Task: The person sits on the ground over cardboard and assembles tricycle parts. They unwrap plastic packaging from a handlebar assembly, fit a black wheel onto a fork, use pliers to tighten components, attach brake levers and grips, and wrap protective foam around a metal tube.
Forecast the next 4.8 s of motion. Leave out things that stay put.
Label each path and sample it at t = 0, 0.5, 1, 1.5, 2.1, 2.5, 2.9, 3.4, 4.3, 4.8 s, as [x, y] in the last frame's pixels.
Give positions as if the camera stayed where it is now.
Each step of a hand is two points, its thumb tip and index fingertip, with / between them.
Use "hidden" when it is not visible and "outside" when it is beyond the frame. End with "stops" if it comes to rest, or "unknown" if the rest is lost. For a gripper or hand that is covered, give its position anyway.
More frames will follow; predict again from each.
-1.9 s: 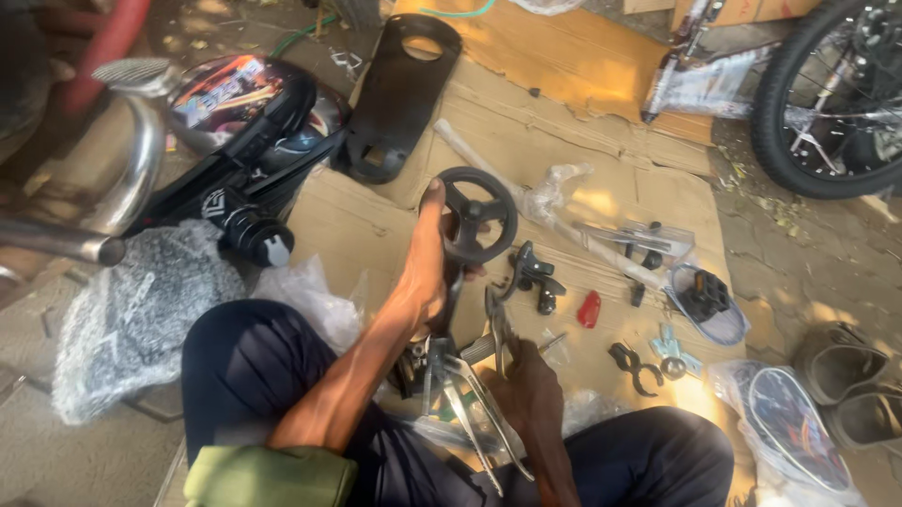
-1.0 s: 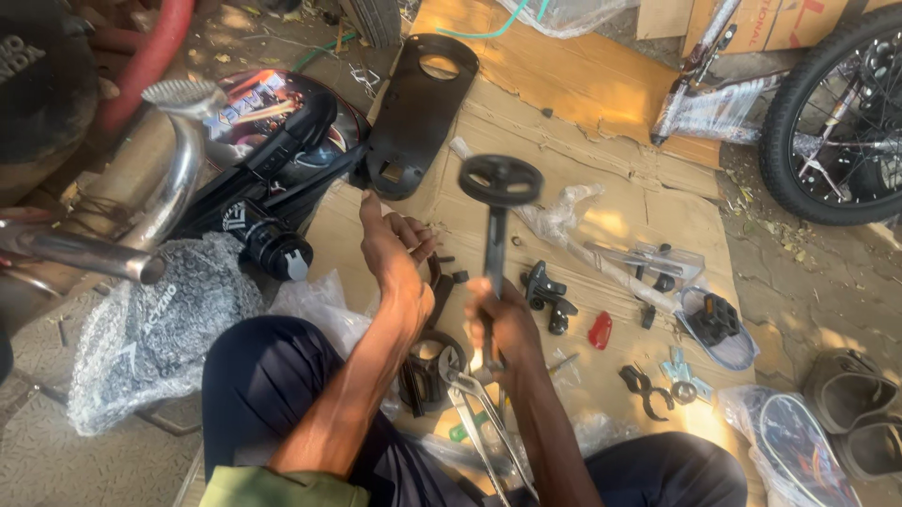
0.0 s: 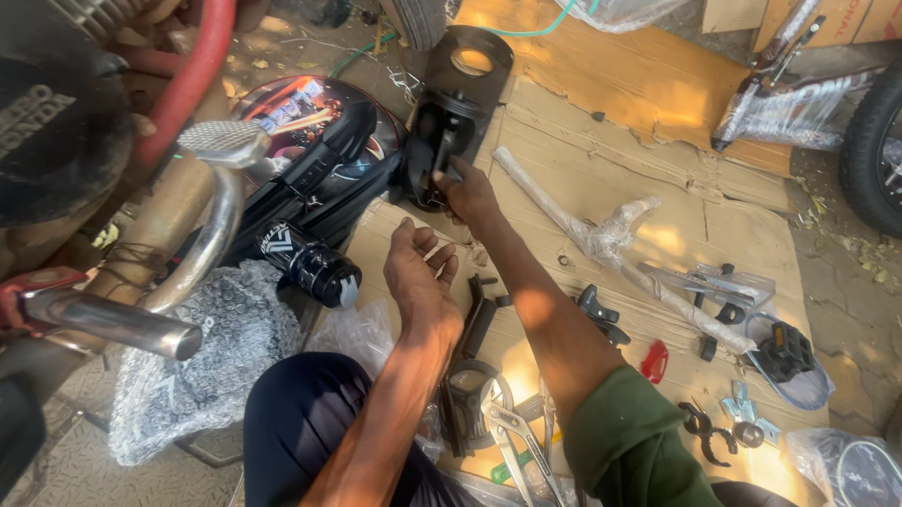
black three-spoke training wheel: [475, 401] [475, 401] [475, 401] [475, 401] [458, 395] [511, 371] [597, 311] [616, 318] [561, 228] [541, 230]
bent black metal wheel bracket: [461, 345] [461, 345] [461, 345] [463, 337] [481, 279] [501, 292] [557, 285] [570, 313] [490, 360] [514, 372]
left hand: [403, 221]/[425, 233] [408, 219]/[426, 232] [465, 236]/[463, 249] [488, 270]/[472, 262] [498, 230]/[492, 210] [523, 250]/[517, 202] [551, 295]/[554, 251] [555, 322]/[569, 281] [540, 270]/[548, 263] [563, 292]/[546, 254]
right hand: [426, 158]/[432, 158] [506, 312]/[499, 310] [632, 408]/[635, 396] [611, 383]/[612, 372] [435, 430]/[465, 364] [542, 391]/[524, 319] [616, 317]/[594, 304] [612, 336]/[625, 301] [578, 411]/[568, 411] [564, 370]/[569, 366]

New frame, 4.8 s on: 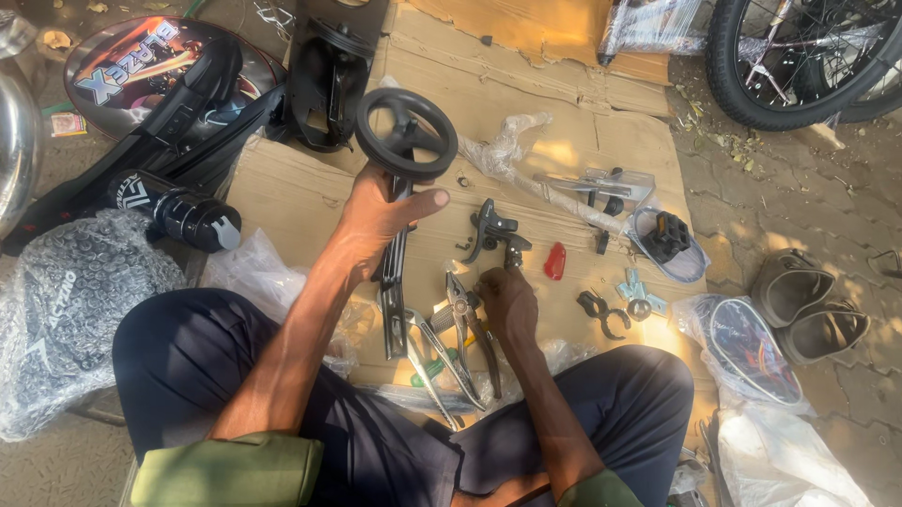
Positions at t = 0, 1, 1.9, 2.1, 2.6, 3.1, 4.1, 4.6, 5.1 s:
black three-spoke training wheel: [406, 134] [472, 200] [444, 168] [439, 161] [446, 164] [448, 164] [440, 160] [371, 131] [374, 136]
bent black metal wheel bracket: [393, 268] [376, 238] [350, 227] [348, 221] hidden hidden hidden [348, 212] [351, 203]
silver groove-joint pliers: [430, 359] [430, 359] [430, 359] [430, 359] [430, 359] [430, 359] [430, 359] [403, 343] [453, 297]
small metal axle nut: hidden hidden hidden hidden [461, 183] [465, 176] [447, 170] hidden hidden
left hand: [441, 194]/[425, 164] [470, 225]/[467, 217] [440, 194]/[428, 158] [446, 192]/[429, 152] [455, 196]/[443, 159] [457, 196]/[446, 160] [437, 183]/[434, 148] [376, 128]/[373, 112] [375, 137]/[379, 121]
right hand: [479, 286]/[484, 281] [498, 201]/[502, 193] [493, 267]/[494, 267] [489, 270]/[491, 268] [477, 175]/[473, 168] [480, 170]/[475, 166] [486, 200]/[480, 160] [411, 371]/[437, 320] [448, 332]/[445, 293]

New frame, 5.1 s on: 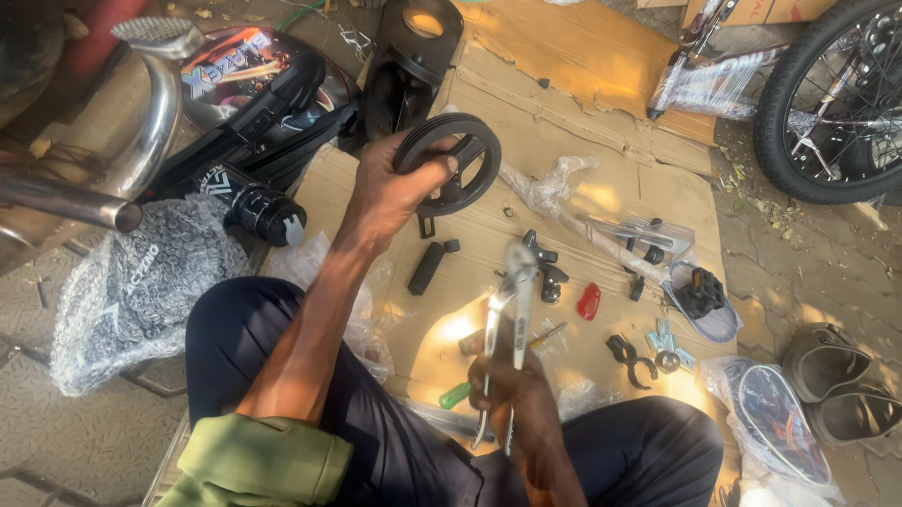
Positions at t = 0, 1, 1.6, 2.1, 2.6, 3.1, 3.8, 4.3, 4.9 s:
black three-spoke training wheel: [448, 163] [465, 178] [501, 203] [491, 203] [468, 182] [479, 197] [444, 269] [447, 263] [445, 242]
bent black metal wheel bracket: [426, 223] hidden hidden hidden [466, 241] [473, 222] [482, 197] [479, 165] [460, 116]
silver groove-joint pliers: [507, 324] [482, 293] [548, 287] [570, 258] [493, 292] [493, 301] [501, 353] [483, 357] [472, 350]
small metal axle nut: hidden hidden hidden hidden hidden hidden hidden [453, 271] [449, 249]
left hand: [449, 164]/[454, 150] [469, 182]/[475, 169] [498, 209]/[505, 194] [491, 200]/[493, 192] [471, 179]/[471, 164] [476, 188]/[483, 182] [475, 218]/[470, 256] [477, 212]/[488, 212] [462, 175]/[479, 170]
right hand: [484, 358]/[483, 319] [484, 303]/[460, 286] [544, 305]/[539, 268] [594, 279]/[586, 228] [497, 302]/[478, 283] [486, 310]/[462, 303] [499, 377]/[491, 362] [474, 372]/[444, 363] [497, 378]/[454, 343]

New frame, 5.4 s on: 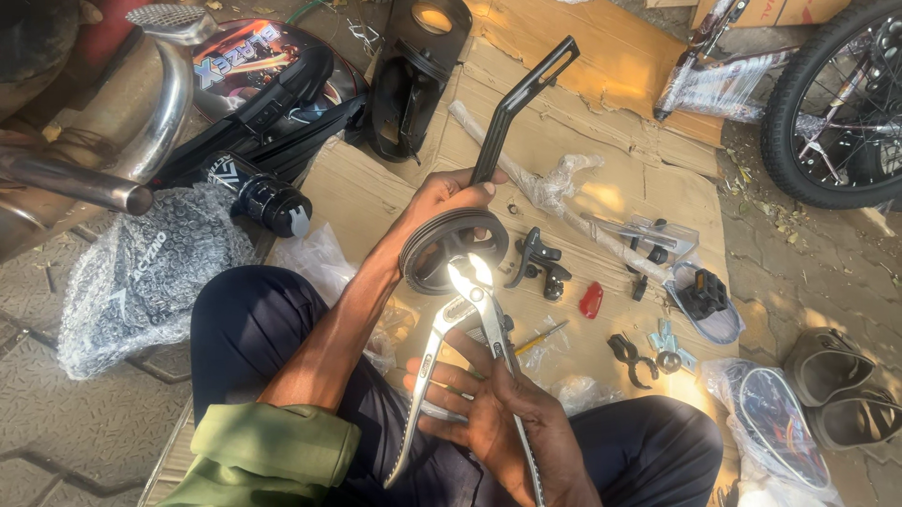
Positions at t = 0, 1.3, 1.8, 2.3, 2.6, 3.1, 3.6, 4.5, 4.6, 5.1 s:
black three-spoke training wheel: [454, 251] [455, 247] [455, 254] [442, 219] [425, 191] [433, 188] [450, 204] [485, 251] [483, 254] [464, 252]
bent black metal wheel bracket: [502, 120] [474, 145] [483, 160] [436, 113] [402, 99] [381, 103] [391, 108] [457, 108] [464, 111] [456, 140]
silver groove-joint pliers: [469, 345] [477, 336] [483, 336] [479, 345] [440, 351] [438, 362] stops
small metal axle nut: hidden hidden hidden [446, 220] [430, 193] [439, 190] [460, 207] hidden hidden hidden
left hand: [487, 190]/[505, 182] [476, 193]/[477, 213] [483, 208]/[482, 216] [455, 149]/[459, 172] [414, 123]/[431, 138] [387, 131]/[434, 135] [431, 155]/[462, 151] [504, 223]/[473, 148] [501, 228]/[476, 155] [499, 209]/[481, 192]
right hand: [503, 355]/[448, 338] [484, 362]/[469, 336] [476, 365]/[475, 328] [469, 365]/[477, 325] [442, 387]/[451, 351] [538, 291]/[541, 278] [519, 280]/[523, 270] [495, 271]/[499, 254] [492, 272]/[497, 256] [482, 295]/[484, 276]

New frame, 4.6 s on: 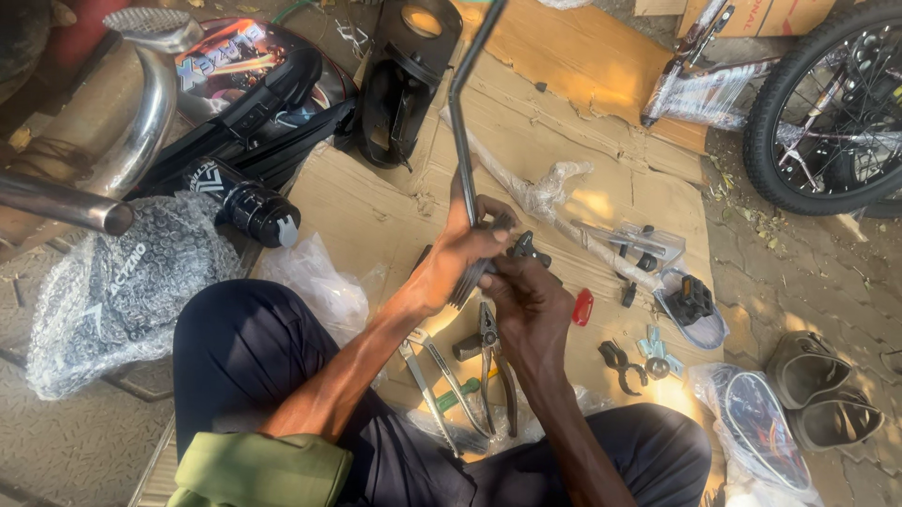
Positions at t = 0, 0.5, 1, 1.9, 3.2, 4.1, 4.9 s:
black three-spoke training wheel: [476, 265] [457, 261] [435, 205] [393, 96] stops
bent black metal wheel bracket: [458, 120] [449, 148] [425, 149] [390, 151] [390, 151] hidden hidden
wrapped handlebar with stem: [537, 200] [537, 200] [537, 200] [537, 200] [546, 203] [490, 239] [480, 194]
clear plastic wrapping strip: hidden hidden hidden hidden hidden [522, 303] [588, 231]
black rubber handlebar grip: [420, 262] [420, 262] [420, 262] [431, 285] [483, 312] stops
left hand: [496, 239]/[469, 163] [492, 219]/[473, 200] [439, 64]/[422, 70] [447, 245]/[438, 240] [460, 263]/[451, 248] [482, 184]/[496, 197] [511, 105]/[508, 144]
right hand: [485, 282]/[490, 266] [475, 304]/[477, 284] [480, 367]/[477, 359] [520, 350]/[518, 340] [653, 292]/[662, 273] [538, 356]/[557, 320] [642, 244]/[669, 213]

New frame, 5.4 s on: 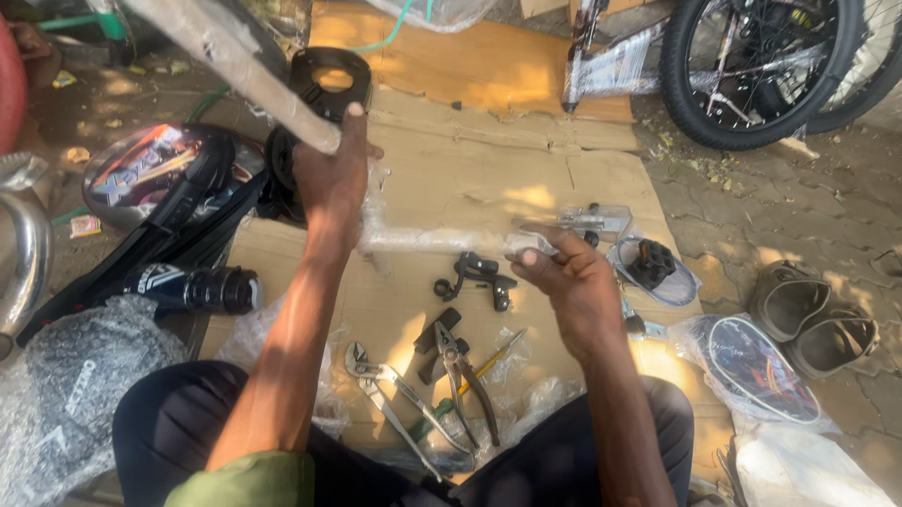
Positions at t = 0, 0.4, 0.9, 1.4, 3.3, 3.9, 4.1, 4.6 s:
wrapped handlebar with stem: [359, 211] [370, 212] [367, 198] [369, 201] [347, 207] [372, 197] [369, 203] [382, 207]
clear plastic wrapping strip: [465, 241] [472, 249] [486, 238] [437, 300] [546, 238] [397, 413] stops
left hand: [362, 109]/[374, 148] [377, 113]/[387, 150] [376, 106]/[383, 145] [379, 108]/[388, 147] [367, 138]/[349, 160] [408, 141]/[368, 149] [406, 143]/[379, 160] [418, 140]/[393, 158]
right hand: [523, 256]/[521, 229] [536, 260]/[535, 254] [541, 276]/[539, 279] [492, 345]/[488, 347] [553, 270]/[557, 276] [464, 332]/[456, 319] [508, 276]/[478, 267] [483, 329]/[478, 323]

